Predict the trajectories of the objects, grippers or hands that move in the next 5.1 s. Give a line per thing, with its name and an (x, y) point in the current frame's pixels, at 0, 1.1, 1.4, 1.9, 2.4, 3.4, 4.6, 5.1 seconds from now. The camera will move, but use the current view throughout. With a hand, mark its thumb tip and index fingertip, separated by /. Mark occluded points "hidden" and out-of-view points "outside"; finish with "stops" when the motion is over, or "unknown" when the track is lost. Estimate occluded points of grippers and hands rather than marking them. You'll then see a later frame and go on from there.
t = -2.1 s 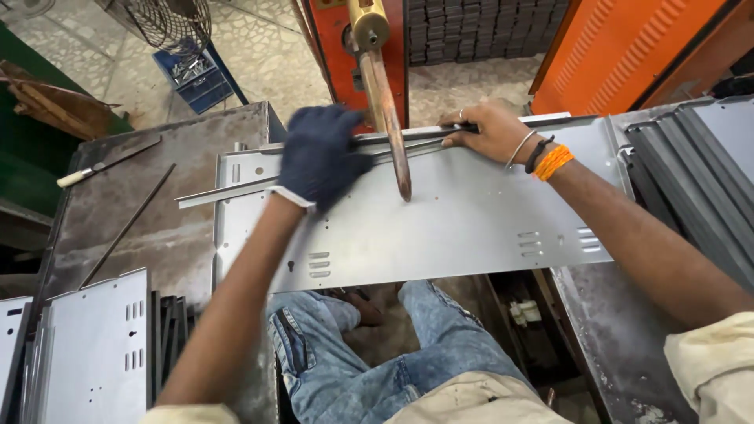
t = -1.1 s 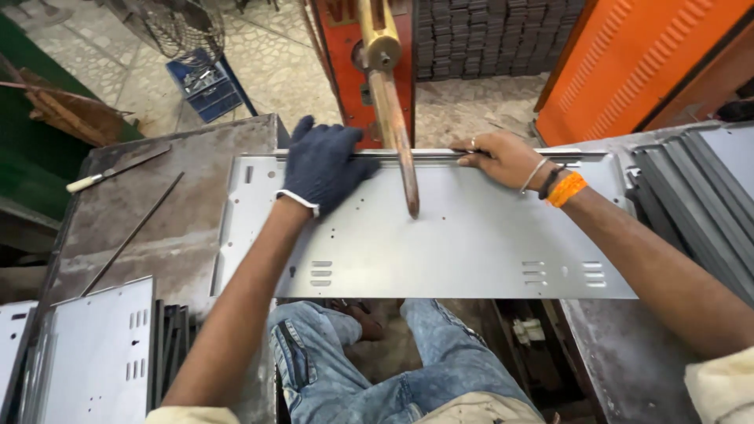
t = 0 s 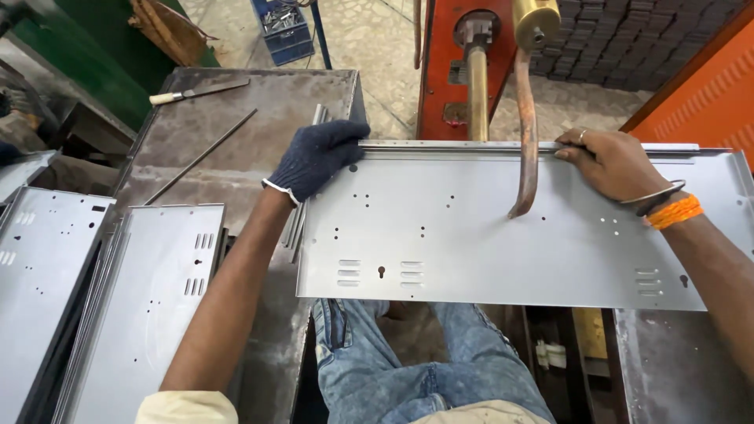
large grey sheet-metal panel with vent slots: (524, 224) (509, 223) (512, 270) (521, 287) (595, 290) (671, 286) (448, 269) (435, 262)
long thin metal channel strip: (518, 150) (526, 149) (525, 185) (537, 206) (614, 212) (677, 208) (463, 193) (455, 189)
left hand: (359, 150)/(365, 130) (365, 148)/(369, 142) (366, 182)/(368, 175) (368, 201)/(374, 193) (440, 200)/(438, 193) (499, 163)/(498, 125) (319, 199)/(307, 194) (479, 202)/(468, 190)
right hand: (562, 152)/(560, 143) (558, 154)/(575, 159) (568, 186)/(583, 192) (582, 213)/(584, 206) (632, 216)/(651, 204) (689, 213)/(723, 208) (569, 198)/(587, 199) (555, 199)/(576, 200)

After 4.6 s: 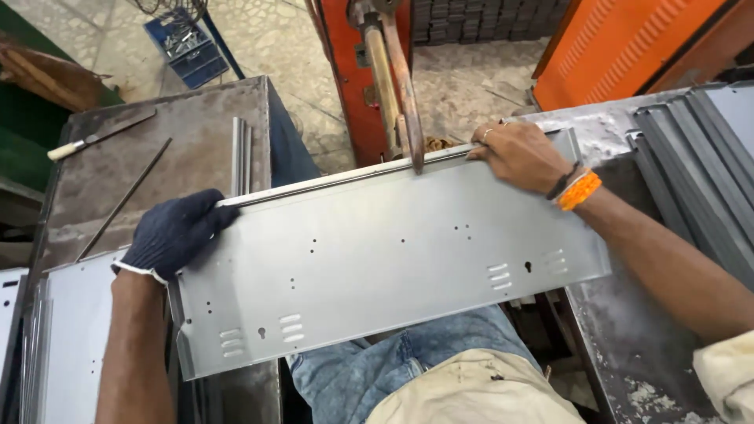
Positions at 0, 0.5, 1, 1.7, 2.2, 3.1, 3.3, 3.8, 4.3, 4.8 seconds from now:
large grey sheet-metal panel with vent slots: (383, 247) (369, 245) (376, 254) (369, 252) (301, 266) (289, 280) (289, 281) (292, 284) (295, 282) (301, 285)
long thin metal channel strip: (375, 172) (367, 170) (370, 178) (363, 175) (308, 182) (297, 197) (296, 196) (300, 200) (302, 197) (308, 201)
left hand: (234, 213)/(224, 211) (390, 177)/(377, 168) (386, 179)/(372, 176) (388, 177)/(375, 174) (331, 187)/(306, 188) (315, 205)/(293, 205) (314, 207)/(292, 206) (316, 209)/(287, 214) (318, 210)/(290, 214) (324, 216)/(295, 221)
right hand: (473, 153)/(489, 149) (462, 156)/(480, 152) (462, 157)/(469, 155) (458, 160)/(468, 155) (451, 155)/(455, 152) (455, 167)/(440, 155) (454, 168)/(436, 154) (453, 172)/(436, 155) (451, 174)/(434, 148) (463, 183)/(445, 141)

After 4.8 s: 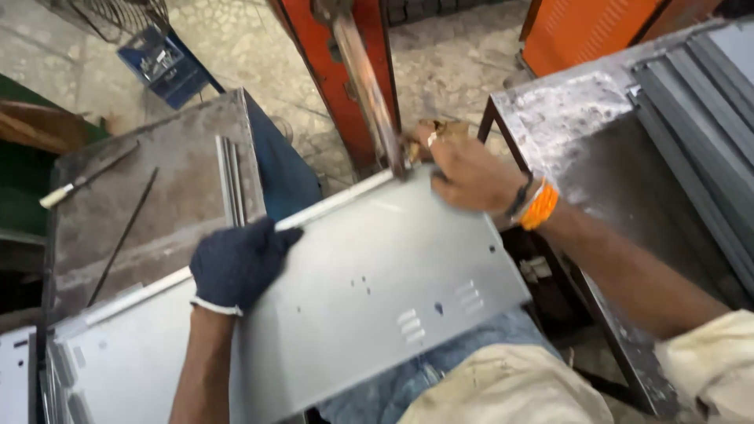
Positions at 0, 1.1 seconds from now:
large grey sheet-metal panel with vent slots: (285, 316) (377, 330)
long thin metal channel strip: (278, 226) (362, 272)
left hand: (298, 237)/(270, 247) (383, 278)/(364, 271)
right hand: (439, 178)/(413, 136) (483, 227)/(472, 217)

